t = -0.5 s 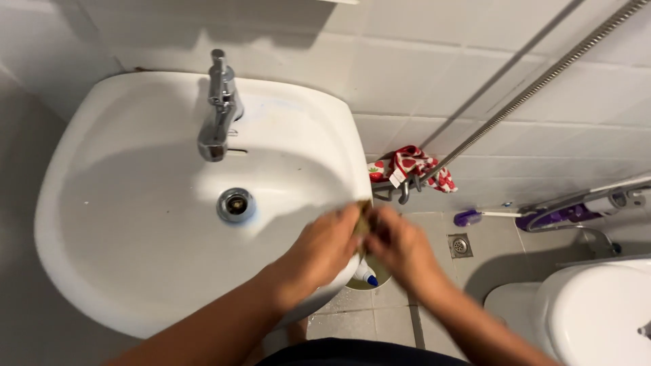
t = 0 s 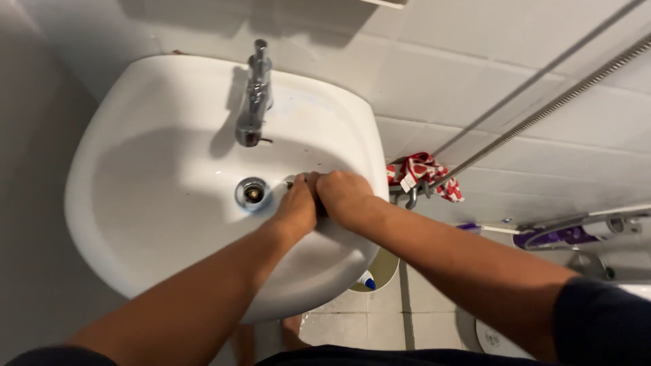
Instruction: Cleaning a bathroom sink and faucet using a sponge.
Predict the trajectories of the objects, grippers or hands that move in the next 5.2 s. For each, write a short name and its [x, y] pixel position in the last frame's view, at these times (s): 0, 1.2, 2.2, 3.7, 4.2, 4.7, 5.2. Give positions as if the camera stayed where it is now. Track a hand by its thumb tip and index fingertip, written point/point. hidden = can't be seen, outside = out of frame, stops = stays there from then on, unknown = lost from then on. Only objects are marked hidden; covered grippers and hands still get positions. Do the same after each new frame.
yellow-green sponge: [316, 198] [251, 206] [199, 258] [290, 253] [302, 254] [340, 188] [272, 159]
left hand: [318, 226]/[322, 216] [247, 194]/[240, 194] [169, 252]/[170, 254] [291, 263]/[295, 256] [299, 257]/[302, 254] [335, 189]/[340, 185] [268, 157]/[260, 151]
right hand: [328, 198]/[327, 195] [250, 219]/[255, 202] [198, 257]/[197, 255] [299, 260]/[312, 256] [314, 251]/[327, 251] [343, 191]/[341, 182] [287, 173]/[270, 157]

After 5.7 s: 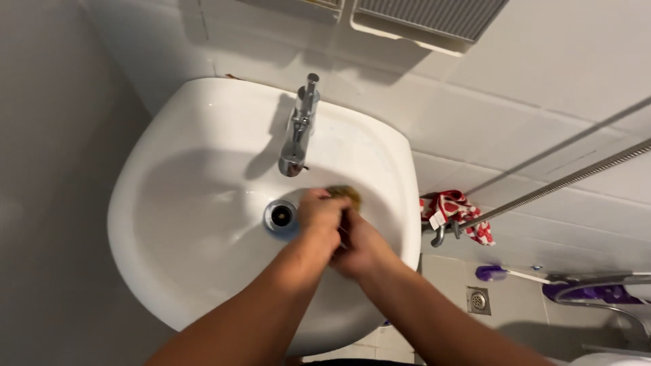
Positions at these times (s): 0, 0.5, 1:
yellow-green sponge: [344, 198] [351, 193] [380, 154]
left hand: [346, 198]/[328, 192] [351, 194]/[334, 185] [370, 149]/[372, 141]
right hand: [343, 208]/[325, 207] [354, 208]/[337, 211] [378, 162]/[375, 151]

